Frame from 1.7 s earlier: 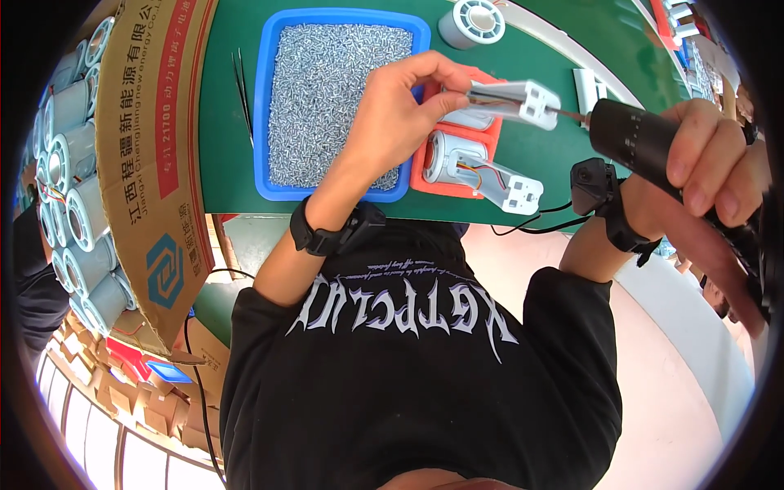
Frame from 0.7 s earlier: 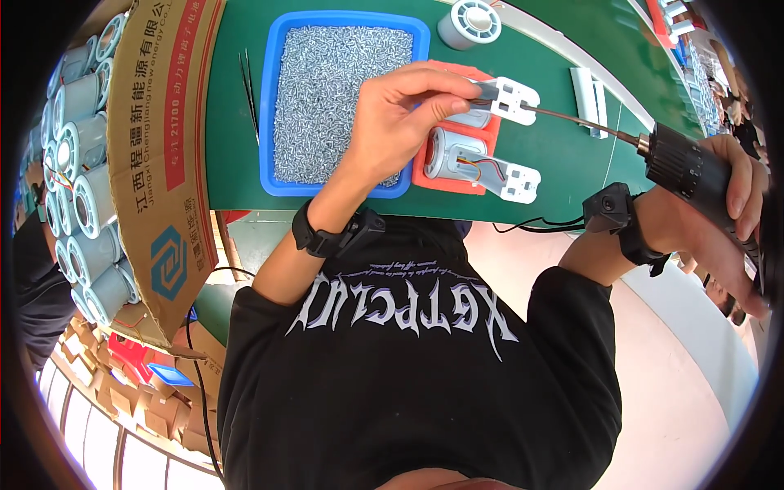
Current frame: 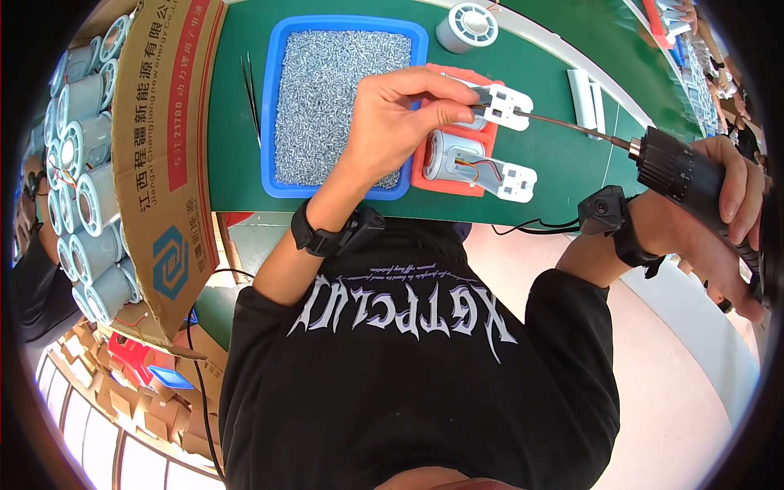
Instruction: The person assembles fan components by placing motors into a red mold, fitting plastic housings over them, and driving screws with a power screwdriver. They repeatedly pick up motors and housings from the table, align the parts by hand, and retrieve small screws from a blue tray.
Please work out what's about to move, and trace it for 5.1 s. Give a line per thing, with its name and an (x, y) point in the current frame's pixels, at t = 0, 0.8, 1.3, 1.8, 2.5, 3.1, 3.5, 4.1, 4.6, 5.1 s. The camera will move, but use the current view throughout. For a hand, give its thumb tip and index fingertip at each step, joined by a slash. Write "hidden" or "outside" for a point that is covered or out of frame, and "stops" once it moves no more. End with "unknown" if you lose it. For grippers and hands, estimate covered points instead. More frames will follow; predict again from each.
black power screwdriver: (696, 184) (670, 200) (668, 207) (725, 212) (532, 91) (522, 88) (548, 104) (544, 100) (542, 93) (528, 114)
assembled pale blue fan body: (484, 104) (495, 112) (494, 115) (486, 106) (481, 80) (484, 84) hidden hidden hidden hidden
assembled pale blue fan body: (478, 168) (478, 168) (478, 168) (478, 168) (482, 133) (512, 129) hidden hidden hidden hidden
left hand: (466, 114)/(473, 94) (470, 122)/(479, 89) (469, 123)/(479, 89) (454, 128)/(458, 84) (460, 159)/(461, 122) (474, 144)/(472, 113) unknown

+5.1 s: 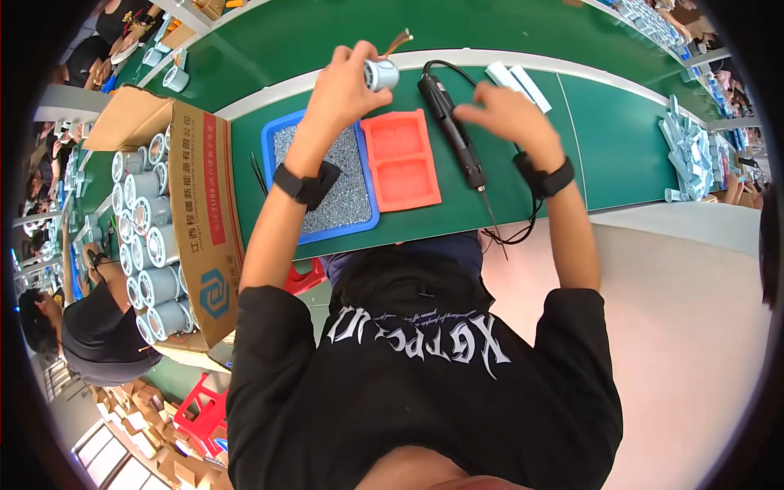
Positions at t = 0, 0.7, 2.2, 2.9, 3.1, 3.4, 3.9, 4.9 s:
round pale blue fan motor: (380, 75) (412, 132) (397, 133) stops
pale blue plastic handle housing: (503, 80) (503, 80) (503, 80) (504, 92) (503, 92) (559, 91) (448, 98) (433, 111)
left hand: (386, 93)/(376, 62) (411, 155)/(404, 122) (425, 192)/(408, 158) (409, 212)/(408, 167) (409, 210)/(408, 170) (386, 168)/(381, 138) (411, 137)/(413, 131) (405, 143)/(408, 137)
right hand: (468, 111)/(486, 97) (496, 73)/(501, 41) (420, 206)/(418, 156) (505, 108)/(520, 90) (502, 112)/(513, 91) (553, 98)/(540, 72) (443, 127)/(447, 82) (436, 142)/(434, 99)

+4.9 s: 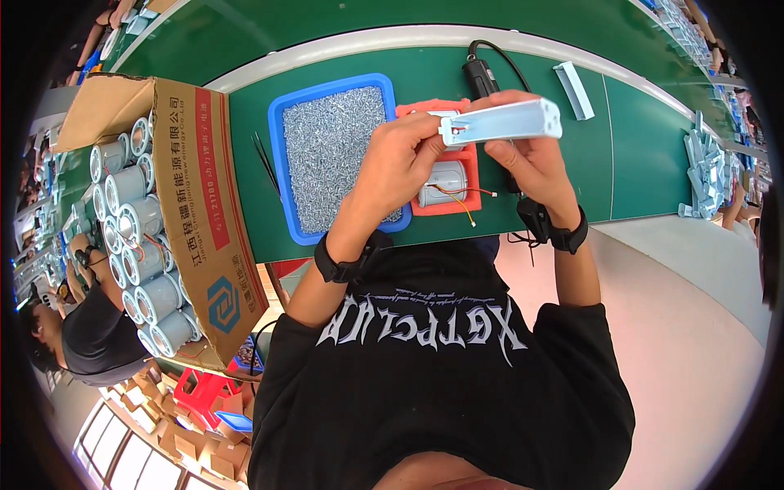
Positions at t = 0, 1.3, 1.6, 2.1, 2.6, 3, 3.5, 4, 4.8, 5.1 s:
round pale blue fan motor: (443, 135) (424, 138) (432, 130) stops
pale blue plastic handle housing: (502, 124) (419, 121) (457, 124) (450, 125) stops
pale blue plastic handle housing: (573, 91) (573, 91) (573, 91) (573, 91) (561, 105) (577, 165) (489, 223) (472, 200) (444, 192) (431, 197)
left hand: (443, 137)/(446, 130) (432, 157)/(420, 122) (431, 148)/(422, 115) (450, 202)/(452, 171) (450, 186)/(451, 180) (448, 183)/(452, 177) (447, 182)/(451, 168) (443, 195)/(441, 168) (440, 203)/(434, 159) (443, 205)/(434, 161)
right hand: (485, 146)/(488, 94) (444, 137)/(435, 106) (455, 141)/(449, 102) (575, 102)/(585, 81) (554, 104)/(555, 84) (546, 160)/(553, 129) (475, 205)/(484, 170) (465, 200)/(469, 164) (463, 194)/(453, 167) (458, 194)/(447, 168)

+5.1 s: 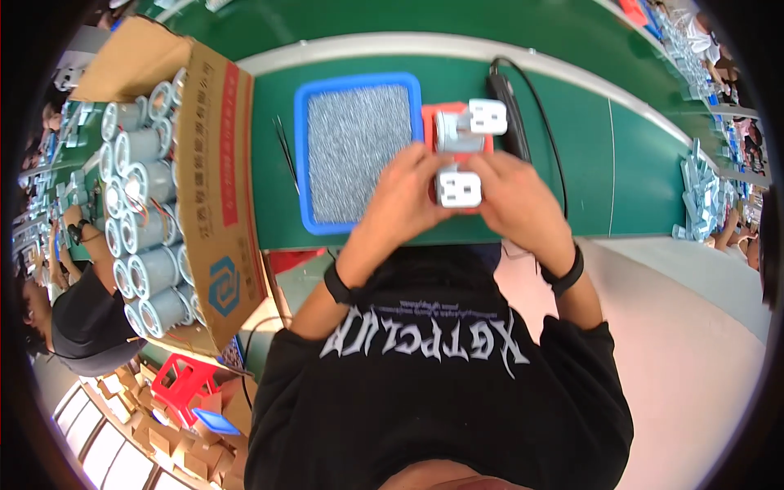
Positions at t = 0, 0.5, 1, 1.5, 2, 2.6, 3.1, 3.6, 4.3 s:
black power screwdriver: (511, 122) (511, 122) (656, 174) (727, 300) (700, 257) (660, 220) (615, 234) (588, 226) (591, 214)
pale blue plastic handle housing: (458, 189) (489, 190) stops
left hand: (457, 207)/(452, 163) (404, 190)/(400, 167) (388, 192)/(389, 186) (385, 178)/(390, 173) (454, 189)/(460, 180) (466, 194)/(471, 183) (434, 184)/(435, 172) (386, 186)/(389, 183) (456, 182)/(459, 175)
right hand: (473, 195)/(467, 169) (507, 155)/(523, 126) (623, 169)/(622, 110) unknown

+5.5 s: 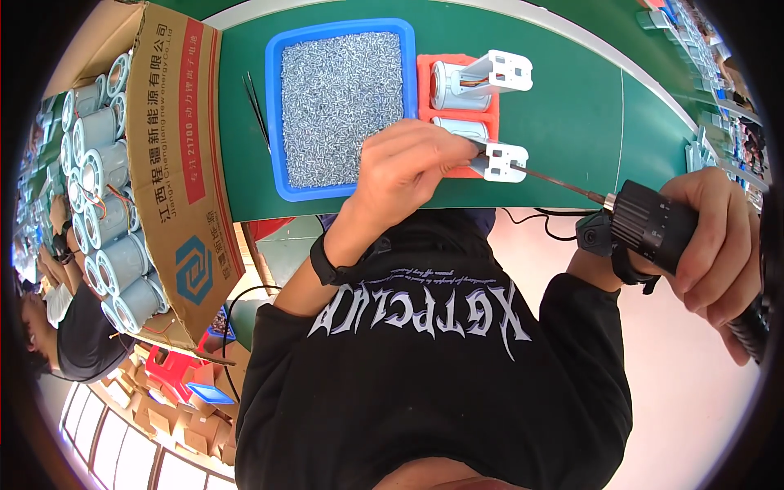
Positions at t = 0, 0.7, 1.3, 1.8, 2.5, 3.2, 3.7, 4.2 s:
black power screwdriver: (692, 251) (687, 233) (674, 224) (657, 237) (641, 211) (702, 211) (703, 223) (655, 242)
left hand: (453, 151)/(465, 147) (457, 158)/(463, 142) (412, 138)/(410, 123) (430, 128)/(449, 122) (437, 141)/(451, 134) (448, 147)/(455, 137) (459, 165)/(460, 146) (464, 173)/(464, 131)

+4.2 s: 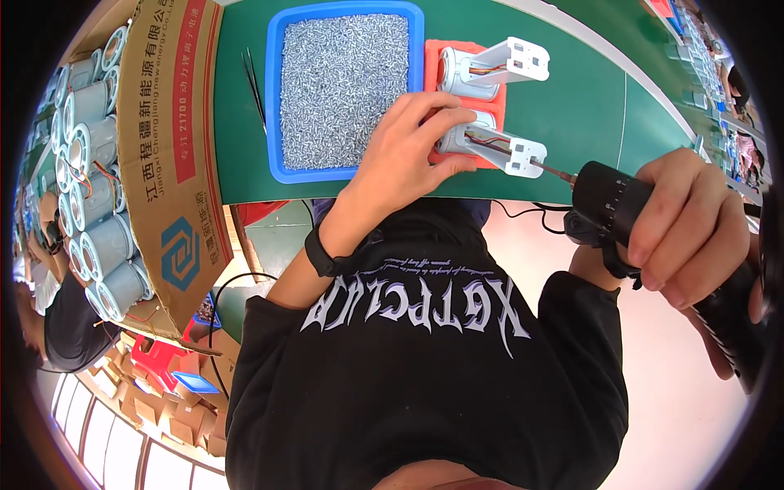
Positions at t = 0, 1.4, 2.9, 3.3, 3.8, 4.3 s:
black power screwdriver: (662, 239) hidden (731, 147) (734, 153) hidden hidden
left hand: (465, 161)/(468, 119) (381, 128)/(378, 124) (463, 85)/(473, 70) (467, 35)/(472, 2) unknown

